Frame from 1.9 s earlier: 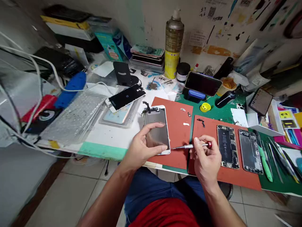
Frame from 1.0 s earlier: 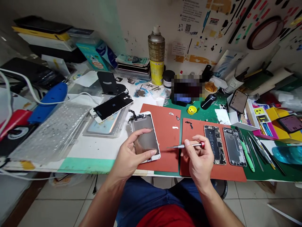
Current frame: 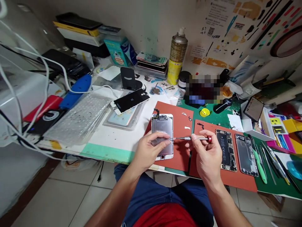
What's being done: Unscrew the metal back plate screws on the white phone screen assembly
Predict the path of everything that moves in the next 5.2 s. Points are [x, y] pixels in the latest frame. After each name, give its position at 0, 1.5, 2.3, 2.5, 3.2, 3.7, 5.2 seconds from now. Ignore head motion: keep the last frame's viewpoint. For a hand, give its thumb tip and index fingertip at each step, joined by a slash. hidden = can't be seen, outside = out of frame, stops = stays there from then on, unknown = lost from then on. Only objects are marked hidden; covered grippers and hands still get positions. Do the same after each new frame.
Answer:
silver precision screwdriver with red cap: [191, 138] [192, 145] [193, 145] [193, 144] [192, 144] stops
right hand: [194, 136]/[200, 133] [191, 147]/[198, 142] [192, 147]/[199, 142] [194, 146]/[202, 143] [192, 146]/[199, 142] [192, 146]/[199, 142] [194, 143]/[199, 140]

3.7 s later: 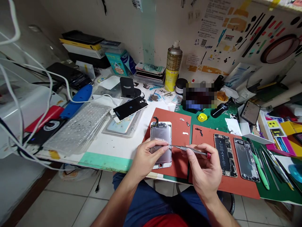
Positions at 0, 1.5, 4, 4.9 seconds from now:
silver precision screwdriver with red cap: [190, 150] [188, 150] [194, 150] [191, 131]
left hand: [167, 147]/[168, 145] [167, 150]/[162, 144] [169, 147]/[162, 139] [164, 141]/[164, 137]
right hand: [189, 152]/[196, 147] [192, 149]/[196, 146] [196, 146]/[200, 147] [192, 131]/[197, 131]

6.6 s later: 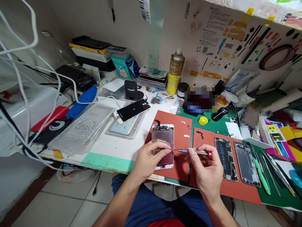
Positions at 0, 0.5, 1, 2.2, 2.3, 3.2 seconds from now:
white phone screen assembly with metal back plate: [163, 145] [163, 145] [161, 146] [161, 152] stops
left hand: [170, 149]/[170, 149] [170, 149]/[170, 149] [168, 147]/[166, 144] [168, 150]/[166, 146] stops
right hand: [191, 150]/[198, 151] [190, 155]/[197, 154] [197, 150]/[204, 150] [195, 149]/[201, 148] [194, 148]/[201, 148] [198, 144]/[198, 146]

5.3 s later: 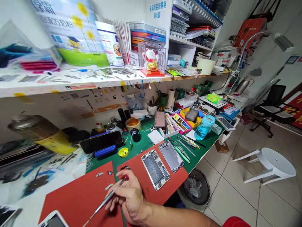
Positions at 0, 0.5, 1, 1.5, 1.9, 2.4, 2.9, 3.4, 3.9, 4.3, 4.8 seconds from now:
silver precision screwdriver with red cap: [107, 200] [106, 205] [121, 202] [124, 223] [122, 190] [103, 193] [105, 201] [103, 212] stops
right hand: [114, 186]/[117, 177] [80, 223]/[90, 210] [90, 214]/[113, 207] [111, 211]/outside [113, 189]/[125, 178] [100, 197]/[108, 184] [99, 201]/[115, 184] [95, 213]/[113, 190] [93, 214]/[112, 192] [96, 212]/[115, 191] [96, 213]/[115, 191]

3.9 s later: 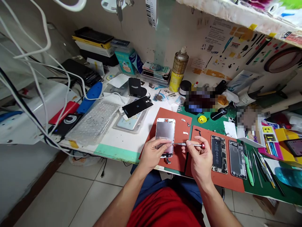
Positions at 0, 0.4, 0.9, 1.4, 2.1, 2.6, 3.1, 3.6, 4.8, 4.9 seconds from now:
silver precision screwdriver with red cap: [188, 144] [189, 145] [189, 145] [190, 146] [190, 146] [190, 146] [190, 146] [190, 146] [195, 148] [193, 150]
right hand: [189, 142]/[195, 138] [190, 142]/[196, 139] [191, 142]/[196, 139] [191, 143]/[197, 140] [191, 144]/[197, 141] [191, 144]/[197, 140] [191, 144]/[197, 140] [191, 144]/[196, 140] [196, 145]/[201, 142] [195, 147]/[200, 144]

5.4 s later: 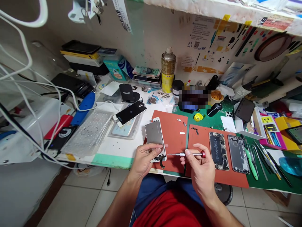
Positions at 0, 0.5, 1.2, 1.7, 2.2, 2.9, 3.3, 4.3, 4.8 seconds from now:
silver precision screwdriver with red cap: [186, 154] [186, 155] [187, 156] [187, 156] [187, 157] [187, 157] [194, 156] [190, 156] [190, 157]
left hand: [163, 149]/[161, 147] [163, 149]/[161, 148] [164, 151]/[163, 149] [165, 153]/[163, 151] [165, 152]/[163, 151] [166, 153]/[164, 151] [166, 153]/[165, 151] [169, 155]/[170, 153] [169, 154]/[170, 154]
right hand: [187, 151]/[194, 147] [187, 151]/[193, 147] [186, 154]/[193, 149] [188, 152]/[192, 153] [189, 154]/[192, 153] [187, 155]/[192, 152] [195, 153]/[200, 151] [189, 153]/[195, 152] [190, 155]/[195, 153]

